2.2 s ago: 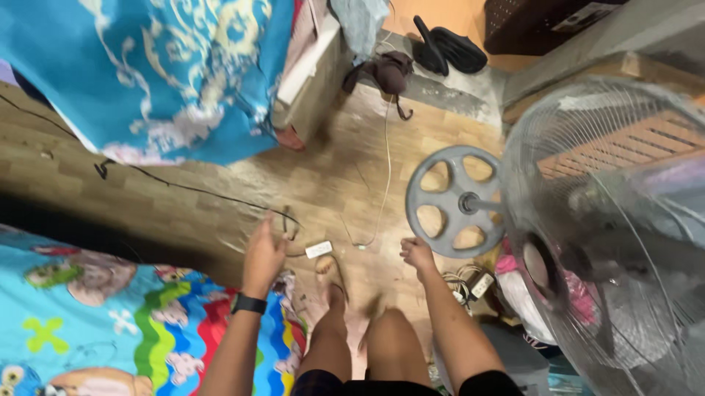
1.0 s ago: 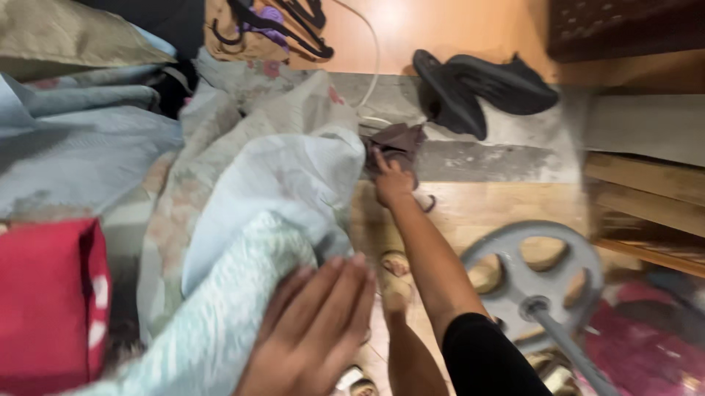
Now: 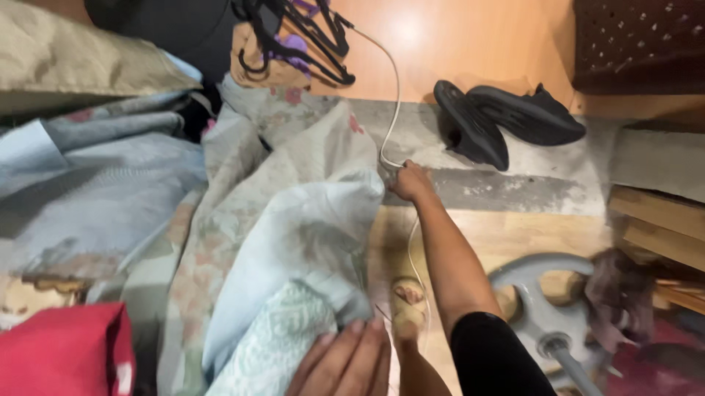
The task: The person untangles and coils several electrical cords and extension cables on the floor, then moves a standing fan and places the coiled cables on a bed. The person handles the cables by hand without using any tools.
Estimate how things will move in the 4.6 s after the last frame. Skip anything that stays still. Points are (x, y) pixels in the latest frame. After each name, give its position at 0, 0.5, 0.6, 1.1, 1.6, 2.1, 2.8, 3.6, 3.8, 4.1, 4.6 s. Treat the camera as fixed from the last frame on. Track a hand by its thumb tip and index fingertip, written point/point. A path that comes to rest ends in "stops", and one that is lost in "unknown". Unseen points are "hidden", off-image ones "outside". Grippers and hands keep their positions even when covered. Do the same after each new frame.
black plastic hanger: (303, 53) (303, 53) (303, 53) (303, 53) (344, 65) (392, 81) (316, 191) outside outside outside outside
black plastic hanger: (319, 27) (319, 27) (319, 27) (319, 27) (337, 41) (353, 53) (347, 170) (447, 46) outside outside outside
left hand: (370, 356)/(378, 332) (355, 342)/(368, 306) (354, 349)/(365, 306) (474, 382)/(372, 266) unknown
right hand: (387, 182)/(393, 173) outside unknown

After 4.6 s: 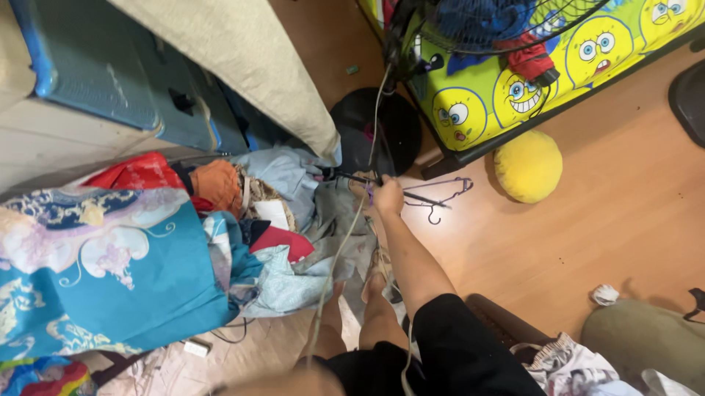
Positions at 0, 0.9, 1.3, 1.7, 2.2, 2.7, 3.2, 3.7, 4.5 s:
beige fan power cord: (333, 270) (288, 132) (377, 173) (401, 197) (411, 187) (407, 95) outside outside (446, 61)
black plastic hanger: (391, 189) (430, 234) (416, 218) (498, 249) outside outside hidden hidden hidden
black plastic hanger: (391, 189) (433, 234) (414, 221) (473, 251) outside (642, 114) (607, 151) stops
left hand: (334, 333)/(316, 328) (235, 162)/(247, 175) (326, 222)/(345, 239) (363, 214)/(357, 214) (384, 207)/(385, 197) (351, 161)/(353, 144) outside outside (404, 113)/(409, 122)
right hand: (373, 185)/(383, 177) (441, 248)/(439, 242) (414, 247)/(417, 243) (496, 250)/(500, 254) (691, 50)/outside (495, 100)/(495, 96) outside (519, 157)/(512, 162) (434, 191)/(431, 202)

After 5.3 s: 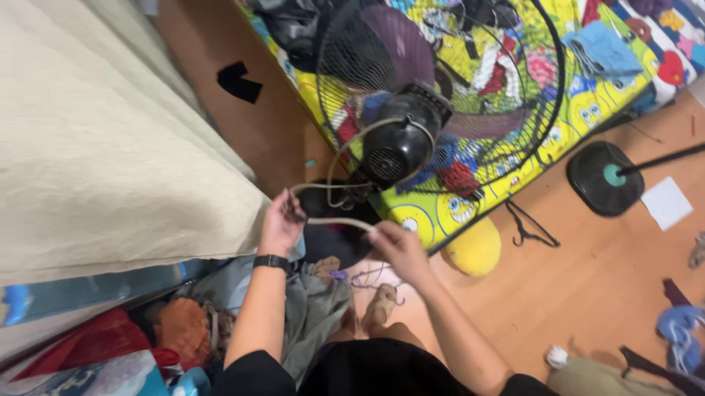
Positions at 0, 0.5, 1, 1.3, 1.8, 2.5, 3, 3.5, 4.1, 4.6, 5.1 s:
beige fan power cord: (325, 218) (417, 106) (419, 165) (381, 193) (377, 155) (421, 158) (382, 188) (400, 102) (396, 139) stops
left hand: (286, 191)/(291, 194) (374, 90)/(382, 92) (369, 253)/(378, 233) (342, 261)/(340, 246) (310, 129)/(305, 146) (343, 170)/(334, 160) (342, 267)/(340, 263) (316, 96)/(325, 109) (319, 200)/(313, 192) (534, 208)/(537, 208) (492, 153)/(491, 152)
right hand: (373, 235)/(371, 237) (481, 169)/(473, 182) (385, 266)/(381, 274) (352, 291)/(350, 285) (433, 202)/(430, 197) (384, 277)/(380, 287) (365, 282)/(366, 276) (487, 164)/(483, 167) (471, 208)/(469, 206) (534, 136)/(532, 137) (489, 65)/(492, 51)

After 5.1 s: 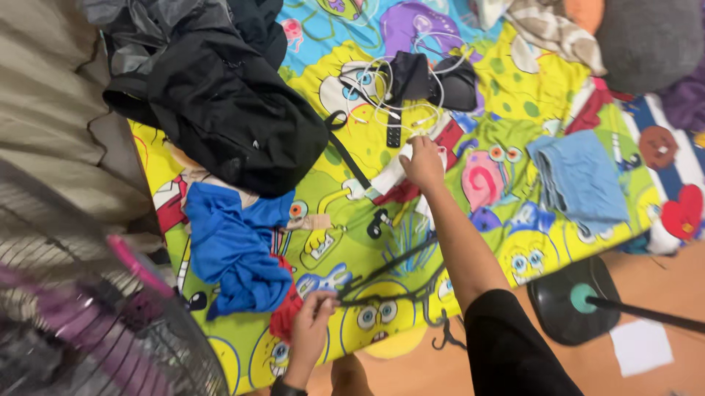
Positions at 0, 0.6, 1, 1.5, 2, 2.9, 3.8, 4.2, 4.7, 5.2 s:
black plastic hanger: (397, 280) (394, 282) (409, 278) stops
white charging cable: (410, 86) (398, 94) (422, 86) (419, 199) (357, 281) (374, 267) (351, 277) (380, 331) (396, 307) (357, 367)
left hand: (331, 303)/(335, 299) (330, 314)/(332, 311) (342, 317)/(344, 312) (332, 365)/(338, 361) (322, 364)/(313, 361) (325, 289)/(333, 285) (291, 345)/(307, 340) (348, 389)/(365, 376) outside outside
right hand: (402, 158)/(411, 141) (391, 129)/(393, 121) (452, 94)/(458, 91) (439, 246)/(421, 247) (342, 357)/(337, 354) (486, 262)/(465, 276) (441, 285)/(435, 267) outside (570, 284)/(548, 283) outside

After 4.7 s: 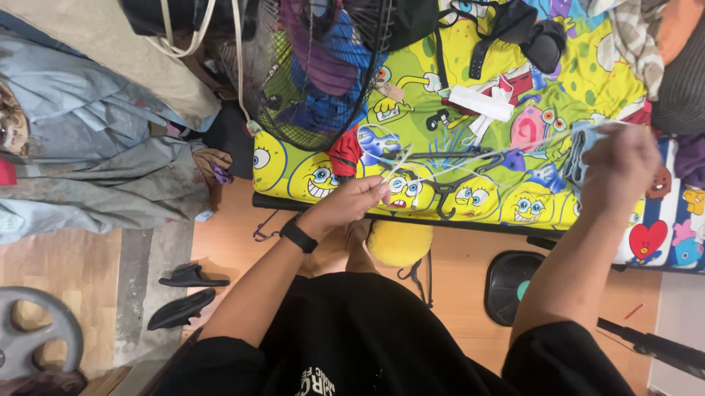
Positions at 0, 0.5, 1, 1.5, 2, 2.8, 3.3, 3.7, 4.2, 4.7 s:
white charging cable: (441, 171) (395, 199) (377, 212) (424, 252) (387, 194) (415, 199) (412, 227) (401, 256) (403, 210) (400, 201)
left hand: (384, 189)/(386, 204) (377, 200)/(378, 217) (397, 191)/(402, 188) (406, 247)/(400, 267) (424, 194)/(426, 191) (402, 171)/(417, 185) (414, 228)/(406, 233) (410, 221)/(397, 244) (379, 168)/(384, 197) (380, 164)/(383, 188)
right hand: (624, 137)/(600, 145) (402, 204)/(404, 193) (380, 239)/(383, 236) (439, 246)/(442, 244) (375, 272)/(374, 275) (398, 222)/(397, 213) (425, 258)/(427, 250) (436, 218)/(439, 213) (441, 186)/(419, 193) (416, 197)/(408, 187)

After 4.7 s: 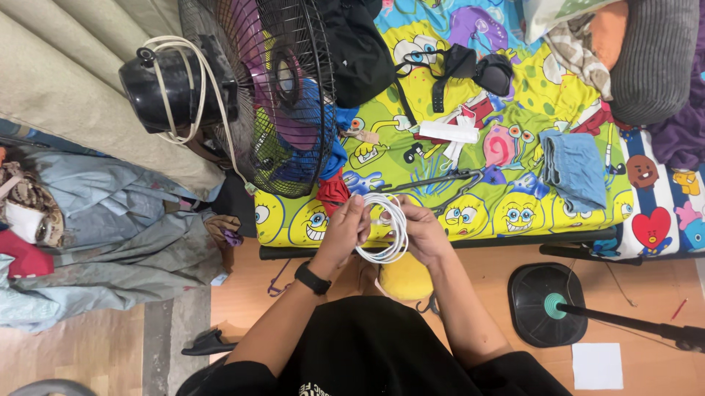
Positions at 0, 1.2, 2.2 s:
white charging cable: (381, 228) (386, 197) (381, 182)
left hand: (357, 198)/(364, 219) (372, 192)/(364, 193) (372, 187)/(361, 172)
right hand: (395, 222)/(387, 214) (399, 193)/(402, 187) (403, 226)/(403, 220)

